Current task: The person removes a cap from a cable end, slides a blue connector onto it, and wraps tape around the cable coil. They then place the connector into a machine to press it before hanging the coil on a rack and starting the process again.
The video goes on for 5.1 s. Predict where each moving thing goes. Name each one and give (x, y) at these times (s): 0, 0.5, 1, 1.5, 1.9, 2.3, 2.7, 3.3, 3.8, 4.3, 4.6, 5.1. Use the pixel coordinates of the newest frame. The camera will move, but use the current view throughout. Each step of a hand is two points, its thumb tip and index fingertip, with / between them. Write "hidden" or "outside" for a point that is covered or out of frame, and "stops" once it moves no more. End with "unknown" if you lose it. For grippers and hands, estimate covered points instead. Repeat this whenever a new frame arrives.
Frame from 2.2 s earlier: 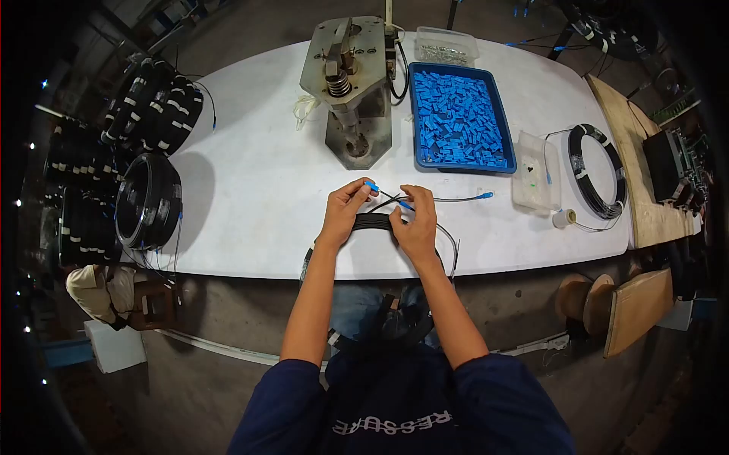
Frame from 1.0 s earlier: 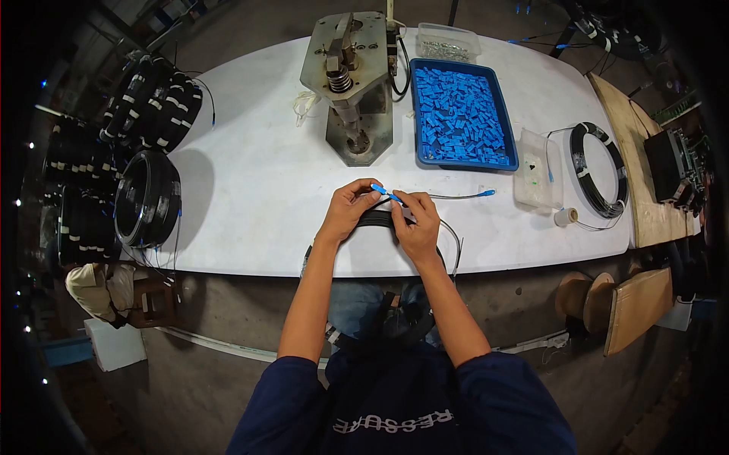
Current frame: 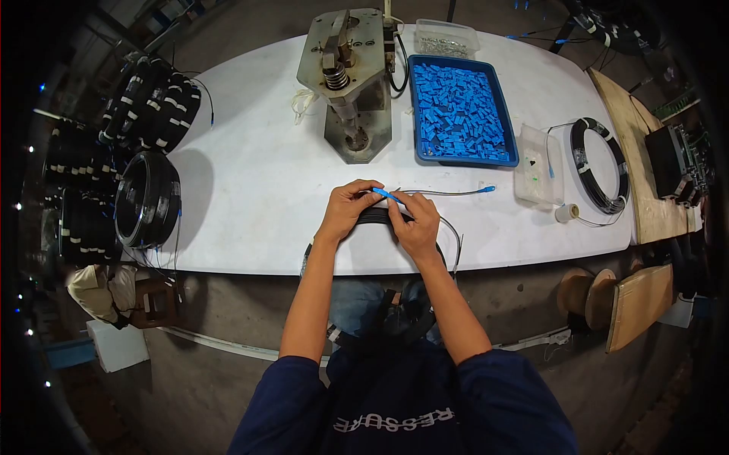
blue connector: (379, 191) (379, 192) (379, 194) (381, 196) (383, 195) (383, 191) (454, 184) (528, 196) (527, 202) (525, 200) (526, 204) (523, 193)
left hand: (379, 196)/(382, 187) (379, 196)/(382, 189) (380, 200)/(382, 192) (382, 201)/(384, 193) (385, 199)/(387, 193) (384, 197)/(385, 189) (451, 191)/(454, 181) (528, 193)/(531, 191) (527, 189)/(526, 194) (520, 202)/(526, 191) (519, 204)/(525, 194) (519, 194)/(519, 189)
right hand: (391, 203)/(393, 197) (391, 202)/(393, 195) (391, 202)/(396, 199) (393, 202)/(395, 198) (394, 200)/(396, 198) (393, 198)/(397, 195) (447, 194)/(441, 190) (521, 203)/(526, 196) (554, 179)/(558, 166) (528, 189)/(529, 185) (527, 189)/(526, 185) (528, 188)/(532, 183)

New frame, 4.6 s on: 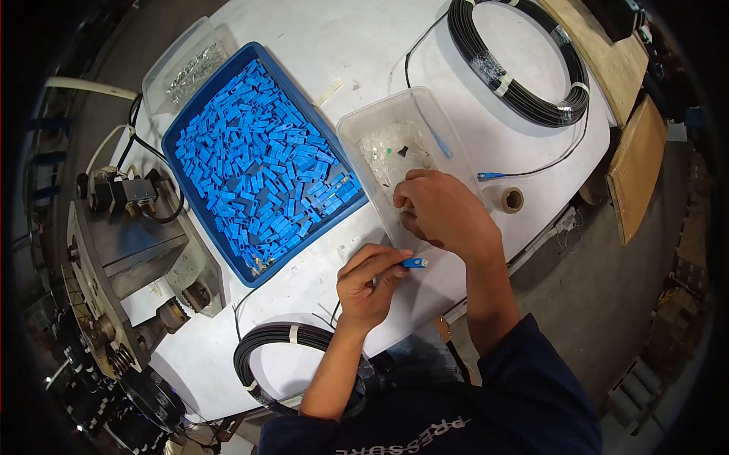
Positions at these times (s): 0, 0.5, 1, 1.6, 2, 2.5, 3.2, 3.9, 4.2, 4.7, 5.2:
blue connector: (413, 263) (401, 247) (385, 246) (350, 358) (302, 408) (309, 408) (312, 410) (307, 401) (304, 400) stops
small clear dust cap: hidden hidden (399, 209) (357, 361) (295, 424) (306, 413) (310, 411) hidden hidden hidden hidden
left hand: (404, 266)/(404, 250) (394, 258)/(393, 241) (380, 259)/(378, 242) (345, 365)/(336, 365) (304, 414)/(295, 410) (314, 407)/(309, 400) (316, 412)/(313, 405) (310, 404)/(310, 396) stops
right hand: (411, 213)/(409, 204) (412, 214)/(413, 206) (406, 209)/(405, 195) (369, 363)/(362, 350) (303, 425)/(295, 415) (312, 416)/(306, 406) (314, 414)/(307, 405) (310, 410)/(302, 391) (308, 410)/(299, 393) (309, 409)/(300, 392) (311, 403)/(303, 389)

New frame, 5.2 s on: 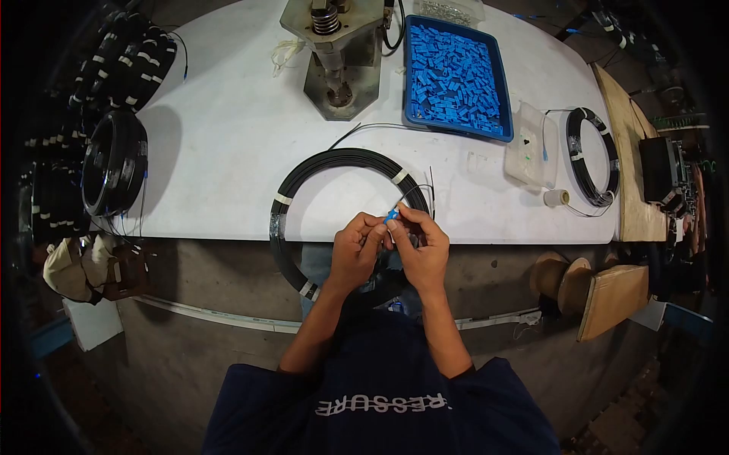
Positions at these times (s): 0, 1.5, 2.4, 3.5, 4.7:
black cable coil: (351, 229) (351, 234) (344, 135) (351, 125) (345, 118)
blue connector: (391, 215) (321, 128) (244, 76) (334, 41) outside
left hand: (382, 225)/(388, 225) (299, 196)/(292, 180) (265, 117)/(267, 98) (314, 102)/(307, 66) (275, 104)/(277, 101)
right hand: (391, 226)/(397, 207) (412, 218)/(431, 191) (439, 132)/(461, 97) (420, 85)/(422, 43) (408, 86)/(477, 27)

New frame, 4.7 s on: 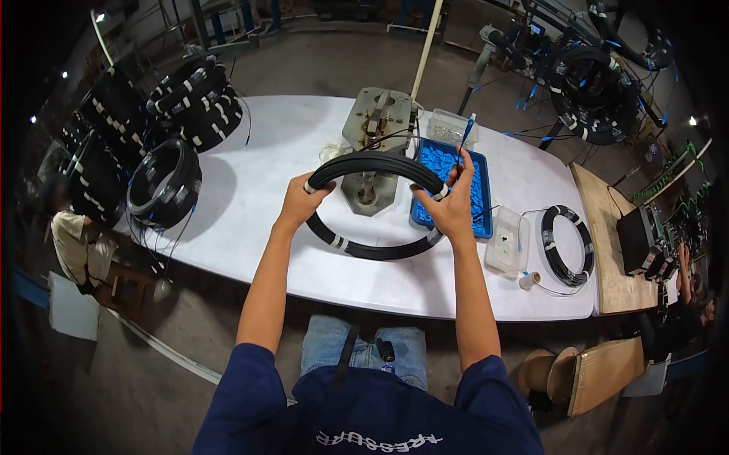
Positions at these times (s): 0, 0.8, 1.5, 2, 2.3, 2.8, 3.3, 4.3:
blue connector: (469, 124) (364, 142) (390, 101) (389, 119) (384, 138) (385, 135) (385, 151) (362, 171)
left hand: (331, 188)/(331, 186) (335, 188)/(332, 190) (329, 191)/(323, 196) (336, 188)/(331, 189) (333, 184)/(329, 192) (338, 171)/(332, 169) (336, 185)/(335, 179) (344, 172)/(337, 166)
right hand: (416, 189)/(459, 151) (415, 194)/(452, 165) (425, 185)/(475, 149) (437, 193)/(469, 162) (442, 202)/(464, 168) (420, 220)/(459, 189) (405, 177)/(410, 137) (402, 180)/(410, 158)

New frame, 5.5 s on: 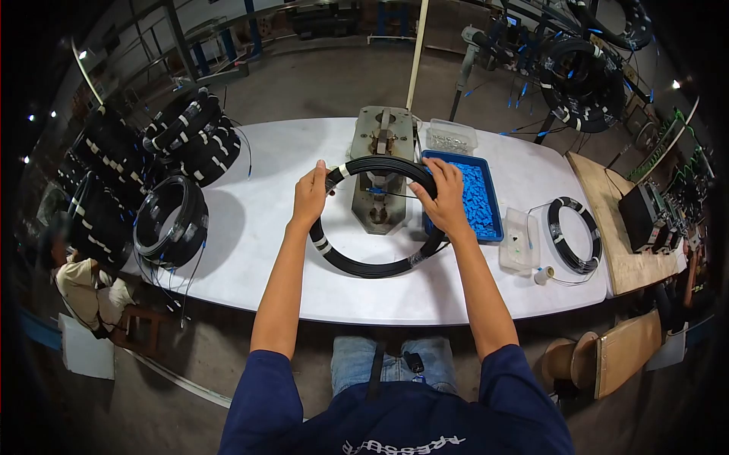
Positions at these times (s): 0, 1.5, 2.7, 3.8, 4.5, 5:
black cable coil: (376, 216) (377, 217) (377, 217) (377, 217) (377, 220) (389, 238)
blue connector: (377, 190) (373, 191) (373, 191) (373, 191) (382, 191) (395, 190)
roll of clear tape: (543, 275) (543, 275) (529, 275) (439, 243) (446, 213) (476, 180)
left hand: (322, 162)/(334, 181) (510, 305)/(513, 298) (526, 272)/(527, 264) (394, 240)/(394, 239) (384, 182)/(362, 174) (402, 216)/(392, 208)
right hand: (411, 188)/(425, 162) (528, 298)/(527, 297) (532, 279)/(533, 260) (425, 253)/(422, 235) (431, 224)/(430, 201) (457, 193)/(455, 157)

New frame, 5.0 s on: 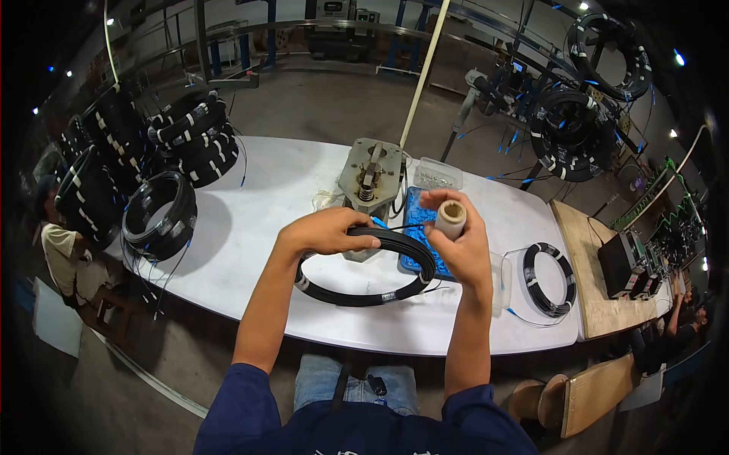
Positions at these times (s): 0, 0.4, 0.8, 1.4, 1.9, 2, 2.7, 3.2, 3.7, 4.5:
blue connector: (376, 221) hidden hidden hidden (377, 203) (377, 203) (373, 212) (370, 219) (371, 216) hidden
roll of clear tape: (450, 220) (382, 248) (378, 255) (387, 260) (367, 261) (364, 262) (361, 269) (367, 247) (380, 270) hidden
left hand: (378, 245)/(370, 237) (374, 241)/(375, 222) (369, 249)/(374, 204) (373, 254)/(374, 231) (362, 242)/(362, 224) (360, 242)/(360, 224) (360, 245)/(359, 229) (360, 257)/(362, 224) (349, 244)/(357, 224) (353, 255)/(361, 235)
right hand: (430, 229)/(432, 196) (382, 260)/(372, 208) (378, 269)/(382, 202) (383, 276)/(393, 234) (367, 281)/(371, 252) (365, 281)/(368, 252) (365, 278)/(354, 257) (359, 247)/(363, 230) (368, 271)/(376, 247) (369, 239)/(355, 245)

